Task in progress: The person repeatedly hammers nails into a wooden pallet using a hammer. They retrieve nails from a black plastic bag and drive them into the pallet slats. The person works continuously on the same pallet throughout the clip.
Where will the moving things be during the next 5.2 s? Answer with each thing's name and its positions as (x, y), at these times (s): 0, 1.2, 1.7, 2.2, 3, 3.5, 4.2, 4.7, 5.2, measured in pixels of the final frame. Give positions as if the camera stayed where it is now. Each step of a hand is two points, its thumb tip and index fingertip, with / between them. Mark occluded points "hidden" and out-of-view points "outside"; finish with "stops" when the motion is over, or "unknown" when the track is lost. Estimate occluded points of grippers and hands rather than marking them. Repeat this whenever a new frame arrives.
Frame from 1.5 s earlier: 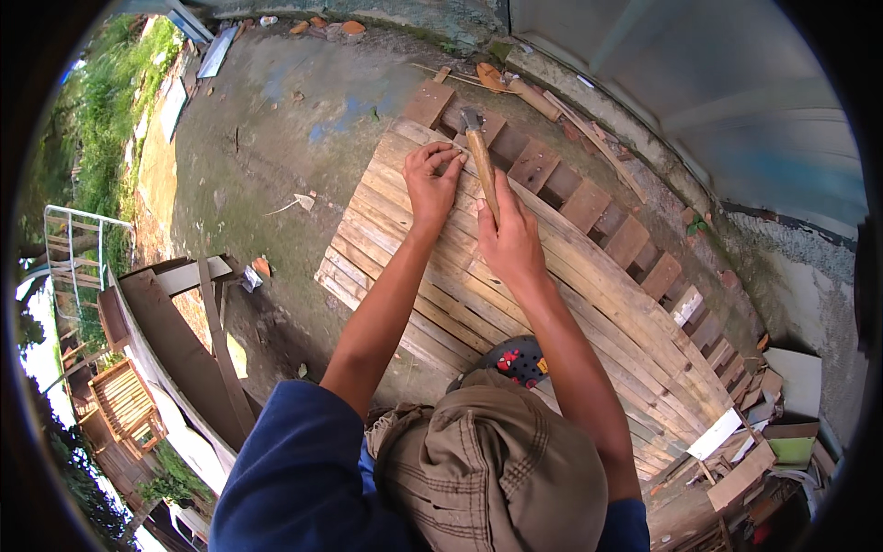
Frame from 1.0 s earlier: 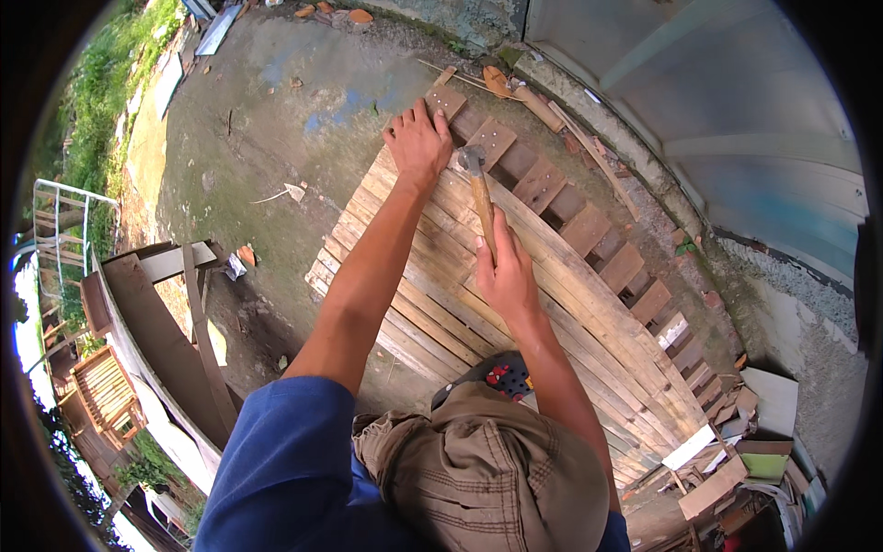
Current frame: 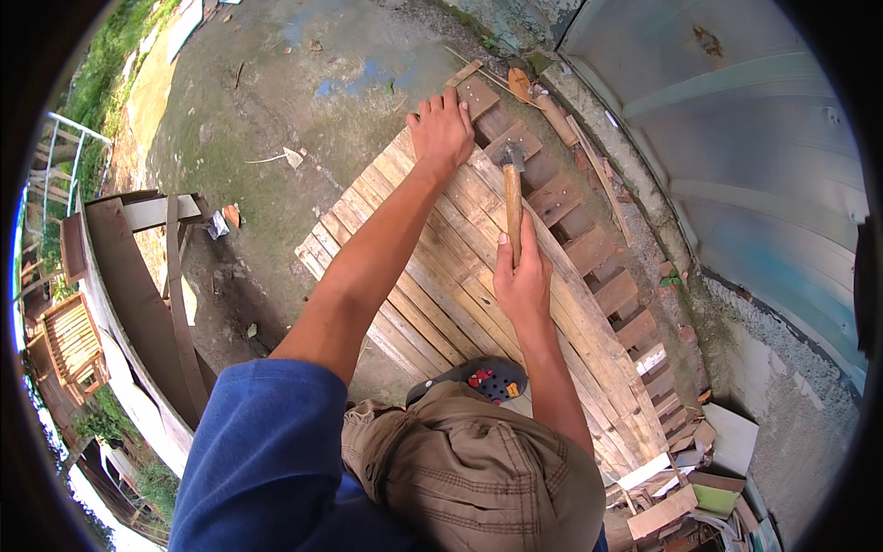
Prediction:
claw hammer with wooden handle: (513, 197) (508, 193) (507, 194) (566, 277) (558, 422) stops
left hand: (463, 103)/(450, 90) (460, 102)/(449, 91) (426, 93)/(428, 84) (440, 108)/(440, 94) (645, 424)/(645, 424) outside outside outside outside
right hand: (502, 238)/(523, 209) (496, 232)/(517, 205) (498, 233)/(509, 222) (541, 299)/(548, 296) (543, 442)/(555, 447) outside outside stops

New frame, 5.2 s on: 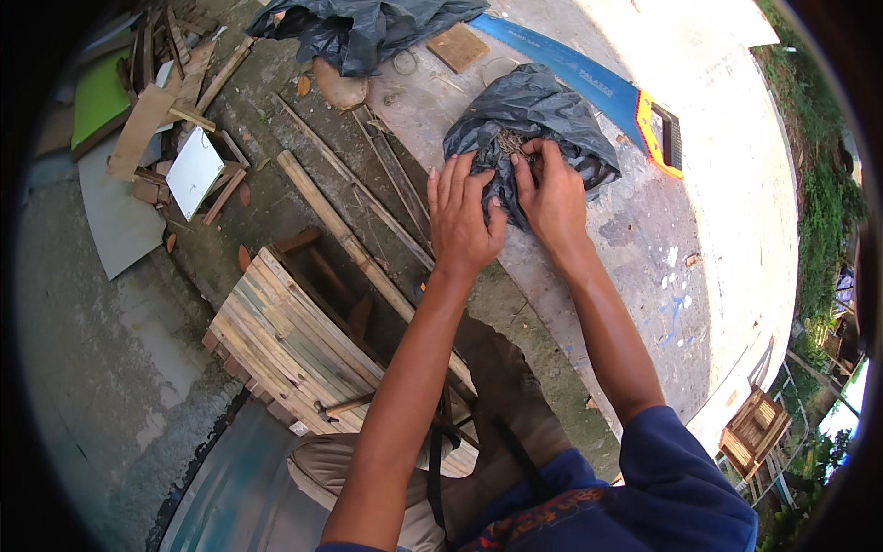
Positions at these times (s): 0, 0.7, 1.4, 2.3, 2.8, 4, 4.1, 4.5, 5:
claw hammer with wooden handle: (348, 404) (348, 404) (348, 404) (348, 404) (348, 404) (340, 441) (338, 435) (346, 428) (360, 441)
small metal nail: hidden hidden hidden hidden (331, 477) (345, 456) (346, 453) (355, 445) (355, 444)
left hand: (493, 201)/(486, 172) (508, 196)/(499, 166) (472, 272)/(470, 259) (325, 393)/(309, 383) (331, 474)/(331, 472) (348, 455)/(345, 456) (350, 453)/(347, 453) (360, 446)/(356, 447) (359, 444)/(355, 447)
right hand: (517, 159)/(530, 148) (533, 149)/(541, 145) (573, 95)/(579, 102) (314, 377)/(310, 367) (351, 396)/(336, 387) (350, 439)/(354, 434) (348, 432)/(353, 428) (356, 427)/(359, 420) (369, 441)/(367, 433)

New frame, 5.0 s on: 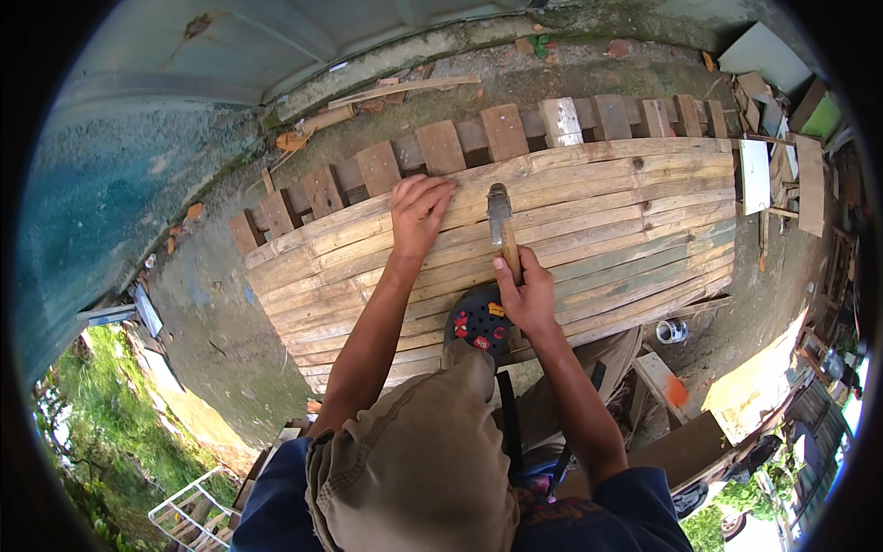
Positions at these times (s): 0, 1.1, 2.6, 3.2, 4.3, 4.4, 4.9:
claw hammer with wooden handle: (508, 246) (481, 237) (525, 218) (523, 224) (526, 239) (517, 246) (497, 227)
left hand: (449, 192)/(450, 183) (444, 194)/(448, 180) (436, 183)/(436, 170) (434, 157)/(423, 164) (414, 146)/(404, 145) stops
right hand: (497, 259)/(503, 254) (477, 250)/(488, 237) (518, 233)/(524, 234) (516, 238)/(522, 241) (518, 257)/(525, 253) (516, 260)/(526, 255) (508, 242)/(520, 220)

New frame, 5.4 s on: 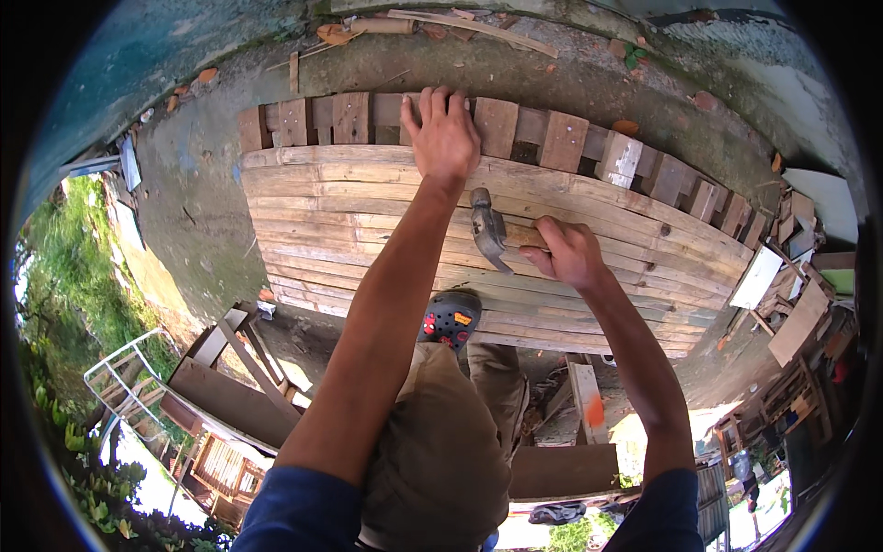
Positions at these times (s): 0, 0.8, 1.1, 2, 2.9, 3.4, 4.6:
claw hammer with wooden handle: (519, 236) (527, 233) (517, 207) (523, 158) (532, 154) (528, 177) (479, 252)
left hand: (466, 111)/(461, 93) (465, 110)/(460, 94) (463, 109)/(458, 93) (457, 105)/(454, 90) (491, 159)/(504, 156) (492, 157)/(497, 149) (491, 151)/(495, 145)
right hand: (518, 244)/(537, 224) (516, 243)/(536, 225) (516, 230)/(535, 216) (495, 166)/(512, 159) (505, 161)/(517, 163) (504, 189)/(515, 190) (460, 246)/(461, 240)

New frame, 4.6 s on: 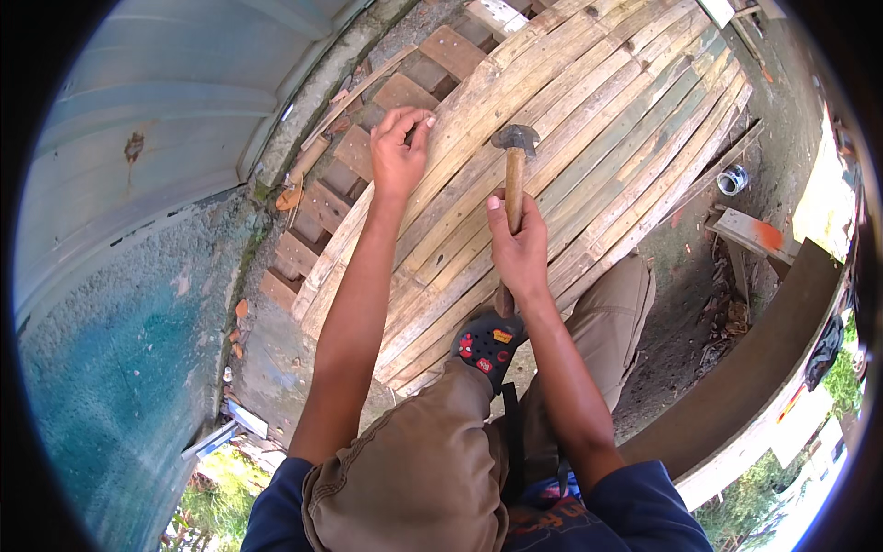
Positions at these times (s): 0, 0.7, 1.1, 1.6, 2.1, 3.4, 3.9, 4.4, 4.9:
claw hammer with wooden handle: (515, 189) (460, 155) (473, 156) (475, 157) (499, 153) (494, 184) (466, 196) (455, 187) (474, 201)
left hand: (431, 121)/(428, 115) (431, 126)/(430, 117) (432, 127)/(432, 118) (434, 126)/(432, 115) (427, 129)/(428, 111) (381, 112)/(376, 116) stops
right hand: (493, 199)/(494, 199) (456, 176)/(464, 169) (460, 172)/(466, 168) (463, 175)/(467, 168) (484, 172)/(484, 167) (487, 203)/(478, 210) (459, 218)/(450, 222) (448, 210)/(445, 216) (454, 210)/(452, 213)

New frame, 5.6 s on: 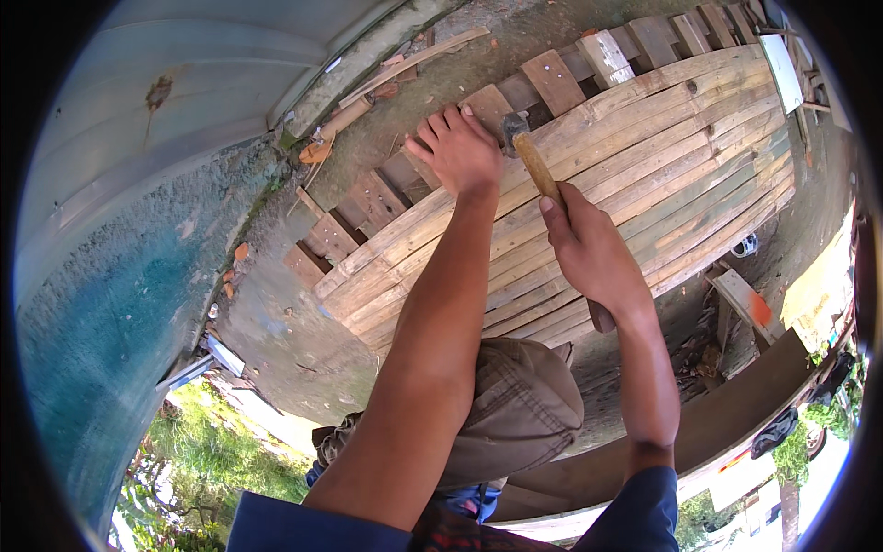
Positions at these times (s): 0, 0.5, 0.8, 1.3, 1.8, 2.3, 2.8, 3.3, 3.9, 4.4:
claw hammer with wooden handle: (544, 182) (550, 222) (510, 228) (515, 223) (568, 205) (562, 198) stops
small metal nail: hidden hidden hidden hidden hidden (491, 117) (488, 111) (509, 131) (531, 132) (522, 131)
left hand: (465, 112)/(452, 108) (464, 112)/(453, 108) (462, 112)/(449, 107) (462, 112)/(449, 107) (483, 115)/(467, 104) (493, 124)/(486, 120) (483, 116)/(473, 109) (490, 128)/(506, 129) (524, 135)/(529, 122) (518, 137)/(520, 125)
right hand: (550, 200)/(553, 201) (538, 244)/(524, 240) (496, 245)/(499, 238) (505, 238)/(499, 239) (558, 218)/(539, 219) (550, 209)/(533, 210) (553, 207)/(536, 204) stops

